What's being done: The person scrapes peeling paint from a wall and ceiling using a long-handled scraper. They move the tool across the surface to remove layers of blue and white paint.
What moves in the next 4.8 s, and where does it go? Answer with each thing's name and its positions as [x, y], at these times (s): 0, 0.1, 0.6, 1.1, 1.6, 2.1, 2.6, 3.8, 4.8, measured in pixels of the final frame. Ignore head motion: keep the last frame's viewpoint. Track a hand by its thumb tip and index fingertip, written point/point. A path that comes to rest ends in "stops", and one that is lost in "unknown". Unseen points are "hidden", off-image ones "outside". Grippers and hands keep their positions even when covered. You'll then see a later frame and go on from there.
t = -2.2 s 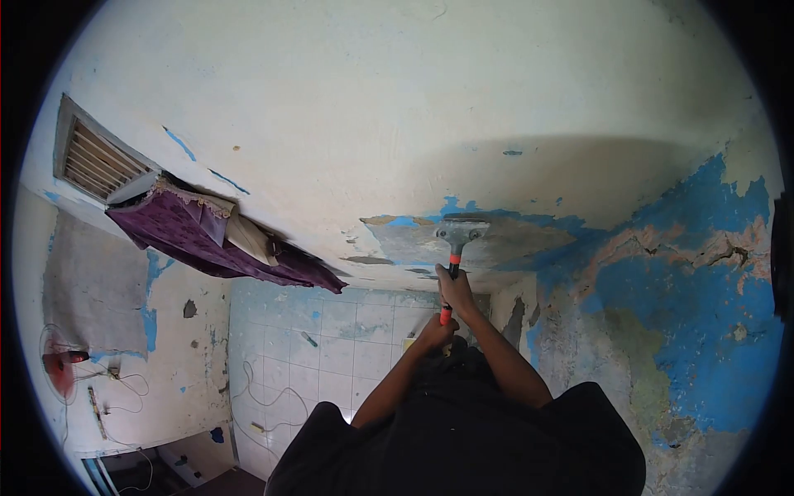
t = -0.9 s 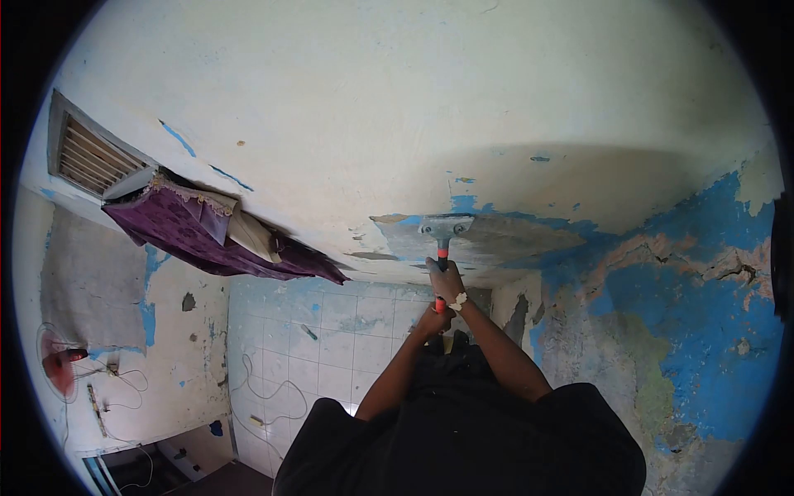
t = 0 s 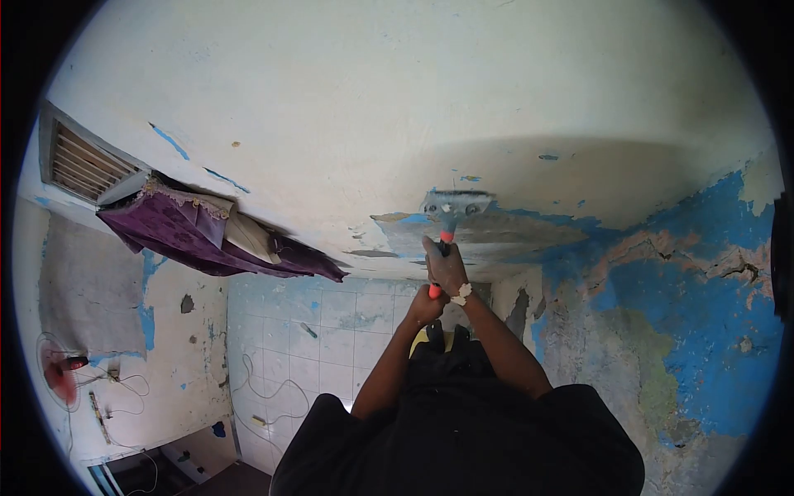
metal paint scraper with red and black handle: [447, 238] [448, 233] [452, 250] [465, 216] [453, 250] [461, 231] [469, 235] [486, 219] [473, 243]
left hand: [446, 295]/[443, 302] [446, 291]/[442, 298] [446, 308]/[443, 312] [450, 276]/[444, 280] [450, 307]/[446, 312] [450, 288]/[445, 291] [454, 295]/[446, 302] [466, 280]/[459, 287] [452, 296]/[444, 301]
right hand: [424, 241]/[432, 263] [427, 234]/[434, 259] [433, 251]/[438, 270] [435, 219]/[446, 246] [434, 251]/[439, 269] [434, 233]/[444, 255] [445, 236]/[456, 258] [460, 219]/[470, 240] [451, 241]/[459, 262]

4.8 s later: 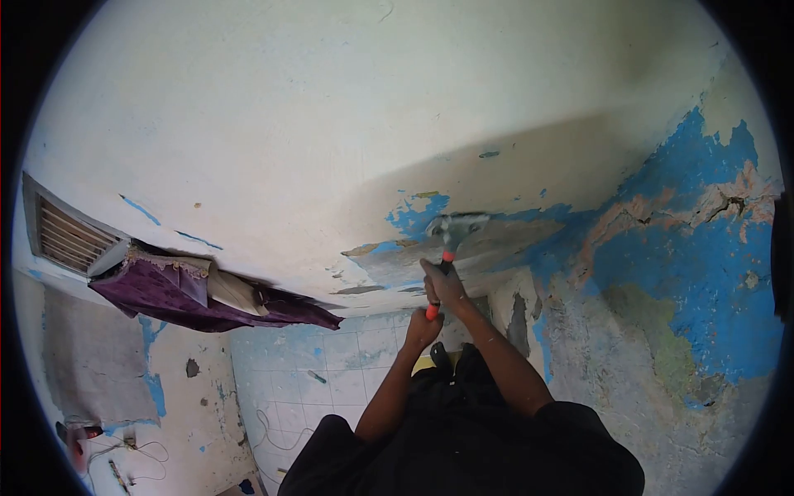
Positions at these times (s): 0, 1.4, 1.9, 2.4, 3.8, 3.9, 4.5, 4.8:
metal paint scraper with red and black handle: [448, 259] [447, 273] [460, 277] [469, 273] [505, 270] stops
left hand: [439, 316]/[433, 322] [445, 331]/[442, 340] [461, 332]/[457, 341] [474, 329]/[471, 337] [515, 322]/[506, 333] stops
right hand: [423, 262]/[435, 280] [427, 279]/[439, 294] [443, 279]/[454, 296] [455, 279]/[466, 293] [505, 270]/[506, 287] stops

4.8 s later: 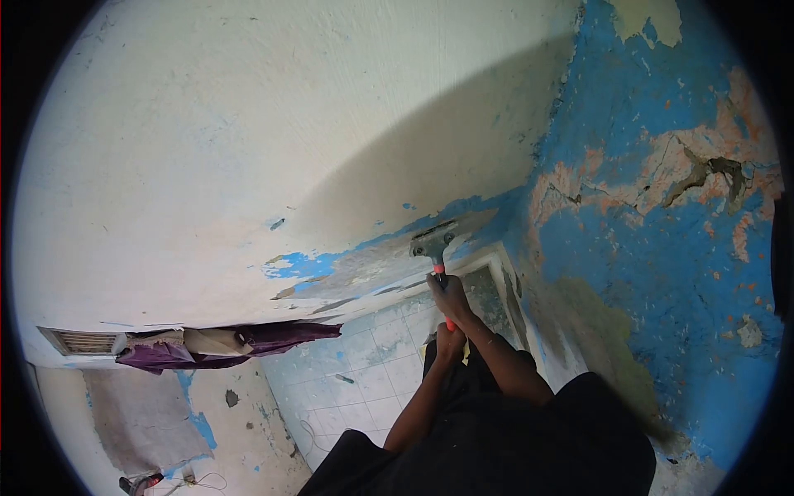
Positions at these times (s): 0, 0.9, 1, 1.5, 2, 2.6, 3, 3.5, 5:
right hand: [429, 277]/[436, 294] [426, 278]/[434, 293] [425, 279]/[433, 295] [420, 278]/[430, 294] [423, 277]/[433, 294] [420, 284]/[430, 299] [421, 287]/[429, 302] [413, 281]/[423, 297] [421, 283]/[431, 298]

